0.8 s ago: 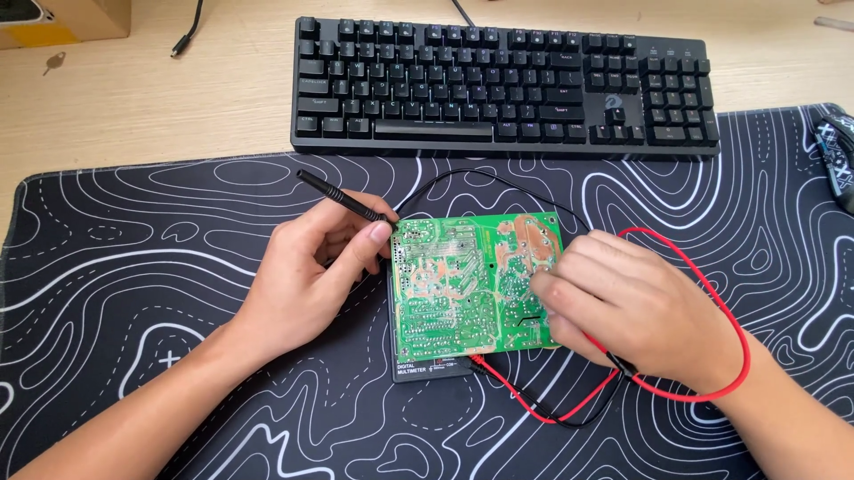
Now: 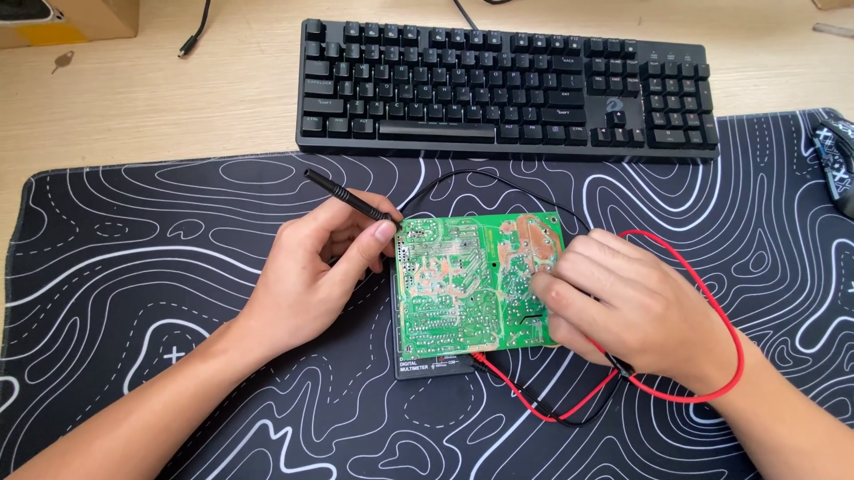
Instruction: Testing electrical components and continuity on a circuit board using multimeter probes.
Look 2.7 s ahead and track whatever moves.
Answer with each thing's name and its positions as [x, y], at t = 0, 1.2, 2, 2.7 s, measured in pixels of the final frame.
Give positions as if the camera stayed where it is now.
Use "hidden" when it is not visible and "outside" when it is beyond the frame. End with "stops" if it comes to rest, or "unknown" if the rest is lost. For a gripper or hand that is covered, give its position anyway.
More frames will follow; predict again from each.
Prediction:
red multimeter probe: [598, 347] [603, 324] [595, 311] [597, 308]

